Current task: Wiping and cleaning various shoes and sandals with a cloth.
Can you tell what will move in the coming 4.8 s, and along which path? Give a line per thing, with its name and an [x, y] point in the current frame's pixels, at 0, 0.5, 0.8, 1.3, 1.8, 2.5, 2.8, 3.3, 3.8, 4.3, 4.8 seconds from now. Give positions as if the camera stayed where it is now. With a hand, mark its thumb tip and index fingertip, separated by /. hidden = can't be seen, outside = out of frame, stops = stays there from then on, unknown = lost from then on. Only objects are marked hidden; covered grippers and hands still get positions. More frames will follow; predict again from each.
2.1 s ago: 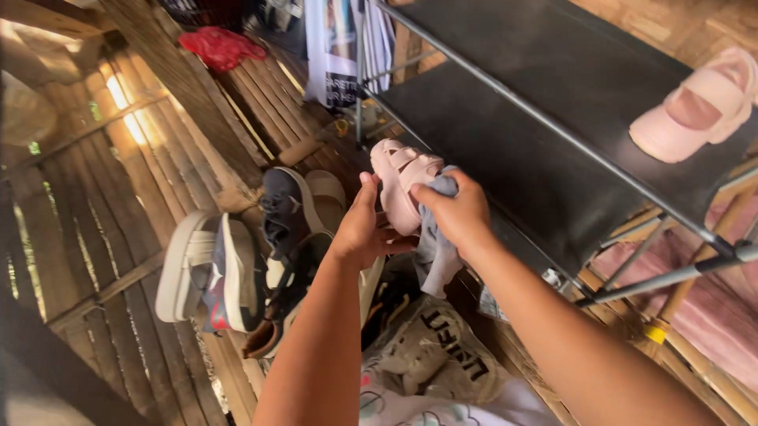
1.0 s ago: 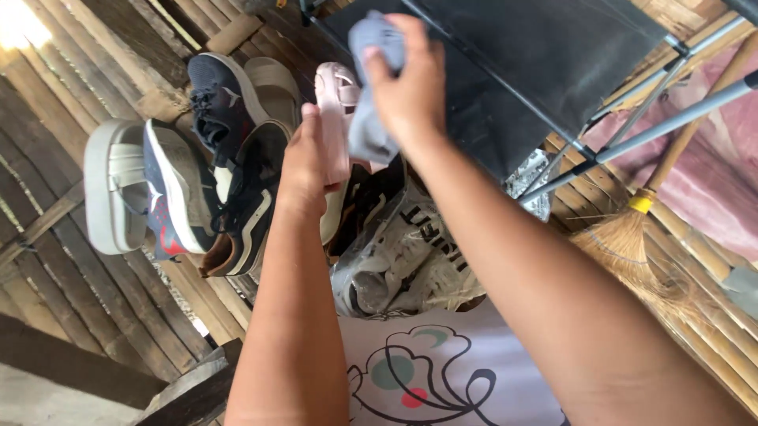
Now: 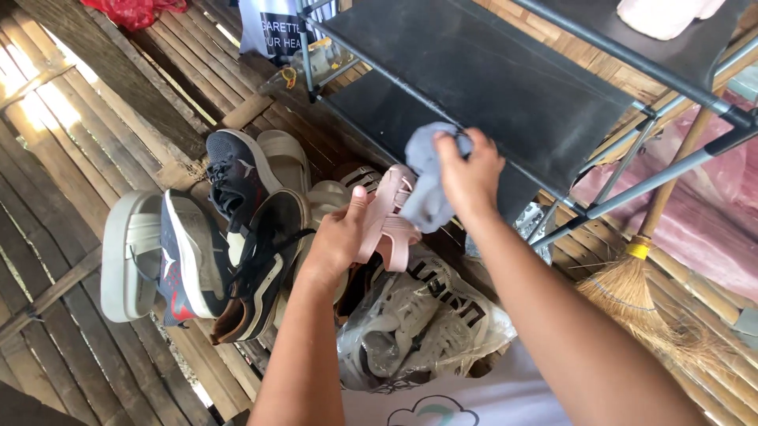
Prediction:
small pink sandal: [387, 217] [390, 208] [402, 210] [389, 226] [372, 200] [359, 192] [344, 199] [354, 210] [320, 216] [324, 195] [324, 195]
grey cleaning cloth: [429, 178] [420, 169] [430, 166] [388, 188] [409, 186] [423, 167] [401, 182] [390, 191] [368, 204] stops
left hand: [364, 190]/[375, 206] [362, 189]/[382, 195] [384, 200]/[383, 192] [389, 215]/[383, 205] [346, 190]/[357, 195] [338, 210]/[369, 203] [304, 205]/[319, 196] [340, 177]/[348, 192] [320, 203]/[313, 210] [325, 194]/[319, 191] [331, 200]/[310, 193]
right hand: [435, 141]/[454, 138] [404, 138]/[412, 132] [427, 139]/[434, 136] [373, 184]/[392, 154] [397, 158]/[398, 133] [416, 143]/[385, 137] [396, 161]/[389, 164] [399, 167]/[382, 170] [375, 166]/[370, 171] [363, 180]/[387, 153] [369, 173]/[385, 155]

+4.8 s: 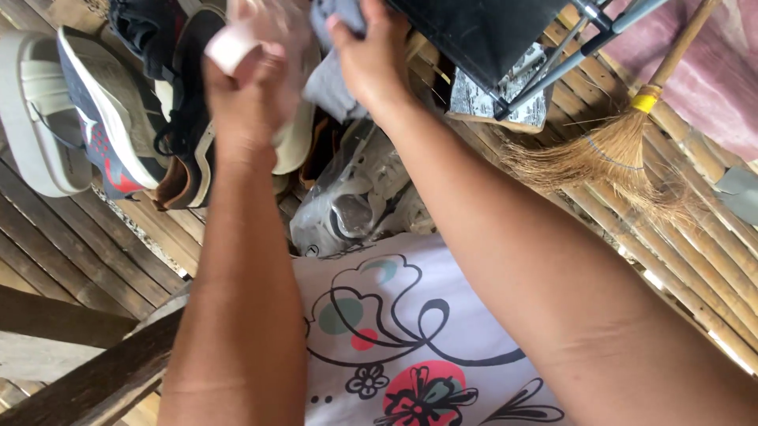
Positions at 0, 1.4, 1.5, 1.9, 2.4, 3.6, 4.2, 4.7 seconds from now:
small pink sandal: [267, 47] [263, 48] [285, 58] [274, 37] [295, 49] [323, 111] [301, 107] [321, 66]
grey cleaning cloth: [332, 65] [298, 58] [328, 55] [324, 42] [353, 34] [387, 58] [315, 91] outside
left hand: [276, 53]/[249, 45] [266, 53]/[266, 49] [288, 64]/[282, 53] [288, 51]/[277, 36] [302, 58]/[291, 42] [274, 78]/[294, 104] [278, 75]/[319, 109] [280, 70]/[324, 90]
right hand: [328, 13]/outside [288, 20]/outside [325, 11]/outside [300, 21]/outside outside [389, 11]/outside [297, 75]/[306, 29] outside

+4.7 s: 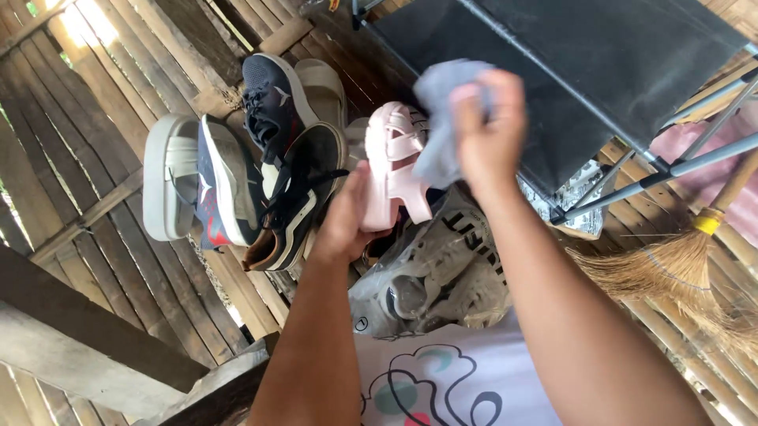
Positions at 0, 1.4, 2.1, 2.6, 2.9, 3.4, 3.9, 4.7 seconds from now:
small pink sandal: [393, 163] [353, 143] [365, 153] [373, 156] [361, 131] [360, 167] [367, 175] [397, 190]
grey cleaning cloth: [445, 118] [428, 173] [431, 188] [442, 180] [358, 176] [401, 209] [406, 130] [467, 162]
left hand: [361, 165]/[393, 181] [312, 159]/[359, 136] [338, 144]/[380, 143] [337, 144]/[389, 149] [357, 160]/[370, 146] [332, 163]/[369, 162] [348, 164]/[380, 173] [377, 171]/[410, 194]
right hand: [457, 93]/[473, 80] [427, 179]/[421, 167] [422, 181]/[415, 163] [440, 168]/[422, 141] [395, 197]/[355, 186] [398, 195]/[394, 181] [403, 147]/[413, 117] [454, 109]/[436, 117]

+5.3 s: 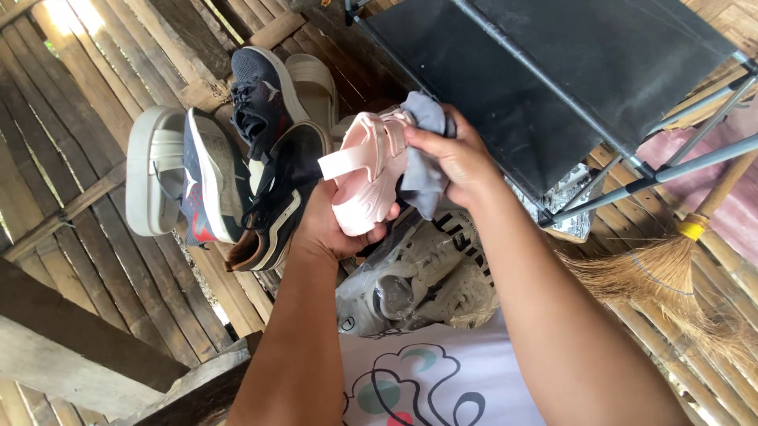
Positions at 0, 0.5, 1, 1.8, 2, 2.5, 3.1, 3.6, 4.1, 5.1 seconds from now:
small pink sandal: [370, 169] [366, 157] [365, 147] [350, 135] [340, 125] [335, 136] [346, 134] [363, 136] [353, 140] [357, 154]
grey cleaning cloth: [425, 154] [425, 202] [399, 208] [368, 184] [355, 171] [390, 188] [384, 200] [406, 221] [399, 167] [407, 229]
left hand: [351, 159]/[385, 168] [327, 142]/[364, 136] [330, 151]/[368, 156] [318, 141]/[340, 143] [306, 140]/[328, 137] [299, 144]/[320, 137] [316, 146]/[335, 140] [329, 148]/[335, 136] [323, 154]/[333, 136] [319, 157]/[331, 145]
right hand: [409, 132]/[413, 108] [407, 189]/[400, 159] [386, 196]/[368, 174] [363, 209]/[361, 170] [359, 197]/[352, 146] [366, 184]/[365, 162] [373, 202]/[361, 174] [384, 206]/[376, 183] [397, 169]/[397, 149] [400, 218]/[375, 187]

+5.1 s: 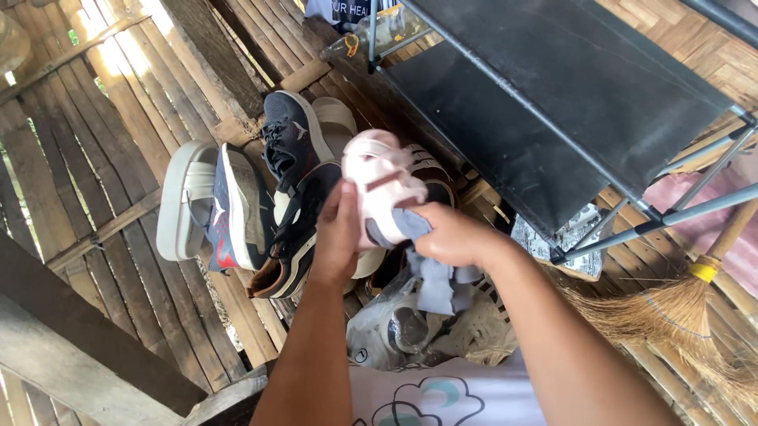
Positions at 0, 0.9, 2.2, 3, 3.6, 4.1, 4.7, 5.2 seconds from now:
small pink sandal: [381, 183] [392, 186] [386, 171] [404, 172] [410, 178] [409, 192] [399, 183] [402, 187]
grey cleaning cloth: [426, 254] [426, 203] [405, 203] [414, 215] [416, 195] [414, 201] [409, 199] [406, 203]
left hand: [347, 185]/[357, 174] [342, 185]/[353, 198] [376, 204]/[354, 190] [381, 214]/[372, 185] [399, 222]/[382, 189] [397, 221]/[381, 199] [392, 212]/[367, 187] [386, 221]/[378, 199]
right hand: [420, 244]/[396, 214] [419, 203]/[425, 178] [408, 220]/[382, 193] [427, 239]/[391, 207] [432, 226]/[423, 163] [418, 229]/[415, 175] [410, 216]/[417, 184] [403, 226]/[392, 185]

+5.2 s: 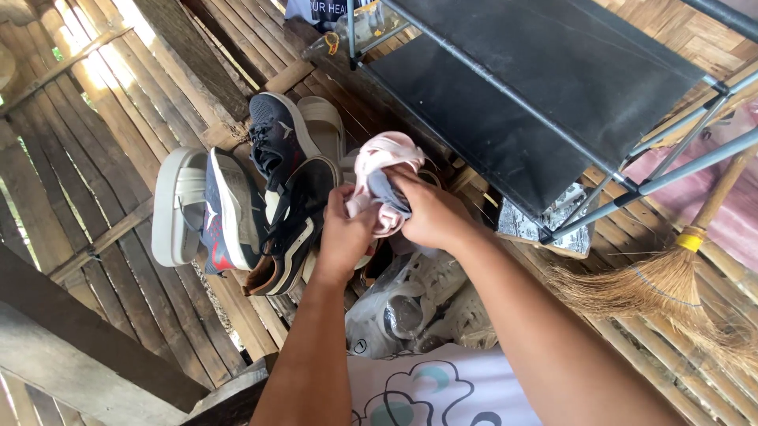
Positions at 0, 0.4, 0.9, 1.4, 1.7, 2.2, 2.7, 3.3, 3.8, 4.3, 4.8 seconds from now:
small pink sandal: [385, 178] [379, 174] [400, 202] [405, 211] [390, 181] [422, 203] [365, 138] [351, 165] [347, 154] [384, 163] [381, 167]
grey cleaning cloth: [388, 193] [388, 203] [420, 166] [458, 147] [493, 146] [473, 154] [367, 182] [379, 203] [351, 203] [411, 233] [403, 233]
left hand: [371, 212]/[362, 191] [365, 206]/[350, 182] [400, 220]/[383, 184] [367, 188]/[383, 198] [343, 183]/[365, 187] [383, 191]/[395, 194] [340, 176]/[348, 167] [325, 186]/[334, 175] [322, 186]/[327, 179] [359, 180]/[359, 175] [350, 179]/[354, 176]
right hand: [387, 215]/[374, 175] [420, 223]/[402, 179] [416, 173]/[423, 152] [452, 125]/[461, 135] [510, 117]/[491, 121] [480, 132]/[478, 141] [391, 198]/[357, 171] [378, 214]/[374, 184] [368, 231]/[347, 181] [394, 239]/[391, 196] [399, 227]/[387, 179]

